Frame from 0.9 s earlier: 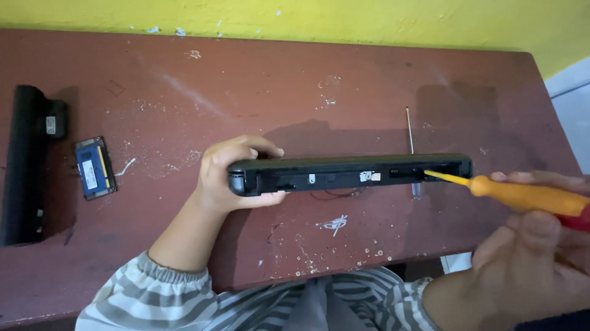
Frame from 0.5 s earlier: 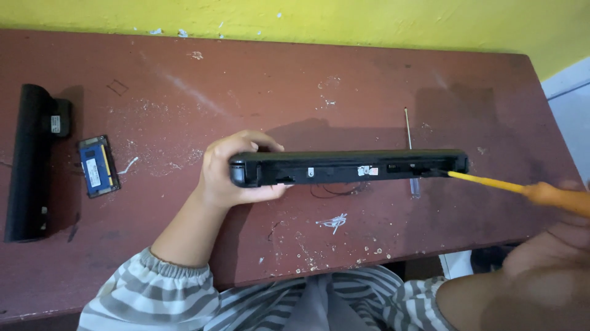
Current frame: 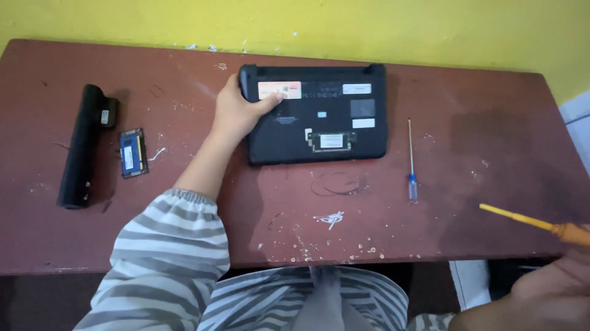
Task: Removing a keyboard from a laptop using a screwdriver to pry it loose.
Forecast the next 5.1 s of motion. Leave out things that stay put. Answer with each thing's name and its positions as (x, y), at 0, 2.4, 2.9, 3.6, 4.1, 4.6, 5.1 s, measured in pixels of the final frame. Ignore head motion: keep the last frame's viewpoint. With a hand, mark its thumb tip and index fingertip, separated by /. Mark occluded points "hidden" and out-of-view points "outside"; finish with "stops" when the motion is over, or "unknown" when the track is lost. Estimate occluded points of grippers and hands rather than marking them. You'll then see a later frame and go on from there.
black HP laptop: (315, 113) (321, 118) (320, 122) (299, 120) (316, 182) (314, 186) (316, 188)
yellow-orange screwdriver with red cap: (553, 229) (456, 187) (404, 203) (358, 258) (466, 272) (455, 250) (444, 243)
left hand: (277, 97)/(252, 77) (115, 121)/(126, 114) (286, 175)/(264, 120) (298, 188)/(324, 160) (373, 222)/(410, 211) (370, 236)/(399, 218) (287, 250)/(243, 176)
right hand: outside/(584, 235) (493, 207)/(484, 199) (389, 152)/(388, 125) (329, 220)/(312, 203) (474, 250)/(480, 246) (466, 237)/(474, 223) (331, 184)/(343, 154)

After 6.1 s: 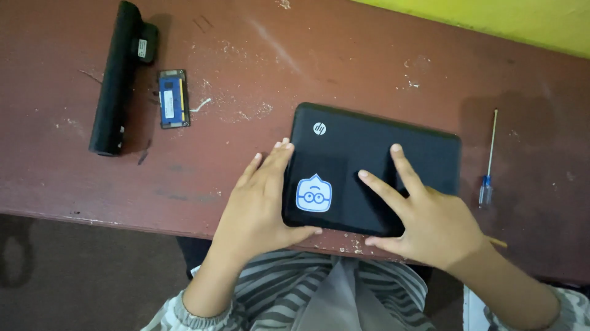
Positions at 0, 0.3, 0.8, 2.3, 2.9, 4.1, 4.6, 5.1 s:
black HP laptop: (372, 173) (371, 173) (374, 176) (379, 170) (381, 139) (384, 140) (380, 138) (377, 138)
yellow-orange screwdriver with red cap: (493, 241) (486, 225) (487, 242) (516, 204) (499, 24) (479, 175) (487, 161) (487, 161)
left hand: (317, 233)/(289, 149) (316, 235)/(286, 150) (319, 232)/(289, 155) (313, 213)/(294, 145) (314, 216)/(298, 151) (336, 238)/(304, 150) (333, 239)/(305, 150) (331, 238)/(303, 148)
right hand: (370, 245)/(364, 176) (377, 229)/(370, 194) (370, 239)/(368, 202) (418, 220)/(405, 221) (474, 18)/(467, 16) (461, 196)/(464, 175) (452, 167)/(436, 159) (379, 138)/(358, 121)

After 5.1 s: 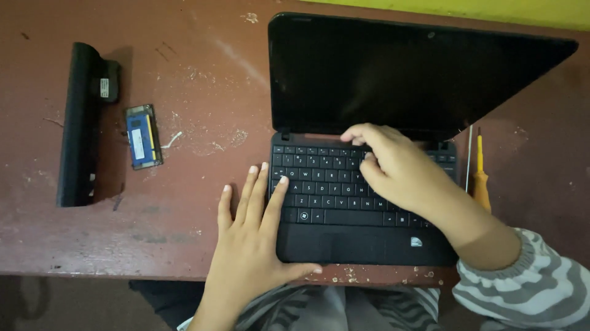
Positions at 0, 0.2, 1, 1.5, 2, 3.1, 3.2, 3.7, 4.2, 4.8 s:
laptop keyboard: (363, 187) (364, 186) (366, 188) (368, 189) (377, 195) (392, 194) (394, 196) (406, 194) (404, 196) (389, 179)
left hand: (324, 268)/(284, 179) (323, 269)/(285, 178) (323, 264)/(270, 173) (322, 263)/(269, 174) (323, 265)/(267, 177) (308, 196)/(323, 187) (307, 199)/(320, 186) (309, 218)/(321, 182) (309, 213)/(318, 188) (304, 186)/(313, 183)
right hand: (367, 157)/(344, 139) (367, 158)/(358, 147) (360, 170)/(348, 141) (369, 171)/(361, 140) (362, 165)/(369, 152) (391, 157)/(375, 149) (459, 166)/(442, 135) (428, 235)/(432, 222) (435, 242)/(429, 223) (441, 210)/(443, 205)

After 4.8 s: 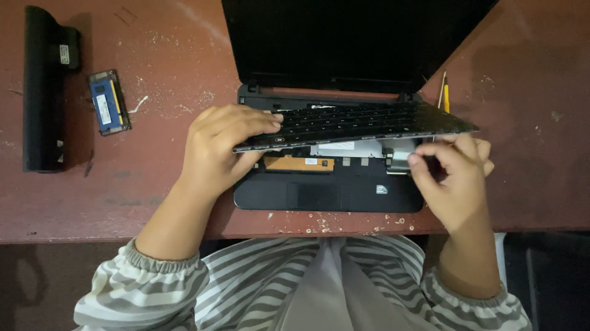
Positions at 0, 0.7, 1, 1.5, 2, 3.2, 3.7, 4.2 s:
yellow-orange screwdriver with red cap: (446, 103) (446, 103) (446, 103) hidden hidden (453, 144) (504, 149) (501, 102)
laptop keyboard: (352, 126) (347, 124) (356, 138) (531, 104) (556, 118) (533, 88) stops
left hand: (267, 134)/(275, 130) (272, 142)/(271, 132) (256, 155)/(262, 143) (295, 206)/(266, 116) (298, 223)/(282, 136) (315, 214)/(291, 136) (318, 201)/(298, 122) (291, 203)/(254, 117)
right hand: (411, 161)/(413, 155) (443, 163)/(469, 148) (458, 140)/(455, 135) (574, 193)/outside (558, 176)/outside (457, 159)/(451, 152) (513, 157)/(539, 155) (541, 106)/(510, 95)

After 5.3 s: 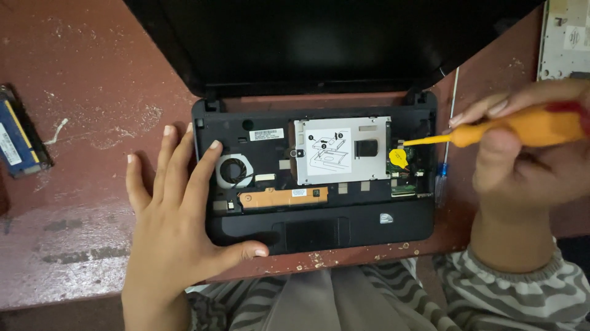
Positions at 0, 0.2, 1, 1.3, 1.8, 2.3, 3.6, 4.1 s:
black HP laptop: (313, 133) (314, 133) (321, 142) (320, 144) (321, 144) (319, 145) (317, 145) (323, 142)
yellow-orange screwdriver with red cap: (493, 131) (481, 143) (487, 138) (486, 146) (490, 156) (486, 144) stops
right hand: (491, 126)/(502, 109) (444, 150)/(523, 107) (535, 143)/(536, 96) (541, 155)/(526, 121) (552, 150)/(527, 120) (554, 131)/(542, 115) (504, 133)/(549, 108) (492, 133)/(534, 119)

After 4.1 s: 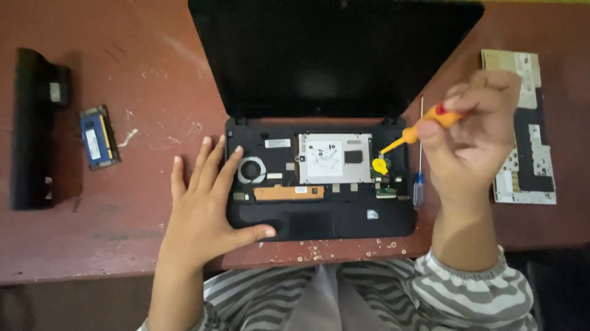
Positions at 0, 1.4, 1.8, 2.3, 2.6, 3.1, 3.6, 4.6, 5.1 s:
yellow-orange screwdriver with red cap: (422, 129) (427, 125) (425, 123) (427, 123) (425, 124) (490, 145) (430, 201) (485, 192) (485, 194)
left hand: (275, 231)/(239, 149) (273, 231)/(238, 148) (273, 231)/(238, 148) (273, 231)/(238, 149) (272, 231)/(237, 148) (269, 234)/(235, 152) (337, 229)/(335, 216) (114, 153)/(24, 124) (101, 151)/(102, 153)
right hand: (423, 118)/(448, 108) (453, 118)/(454, 100) (457, 116)/(454, 96) (456, 113)/(455, 96) (438, 114)/(454, 85) (552, 145)/(540, 123) (481, 204)/(502, 169) (537, 211)/(510, 187) (536, 210)/(509, 185)

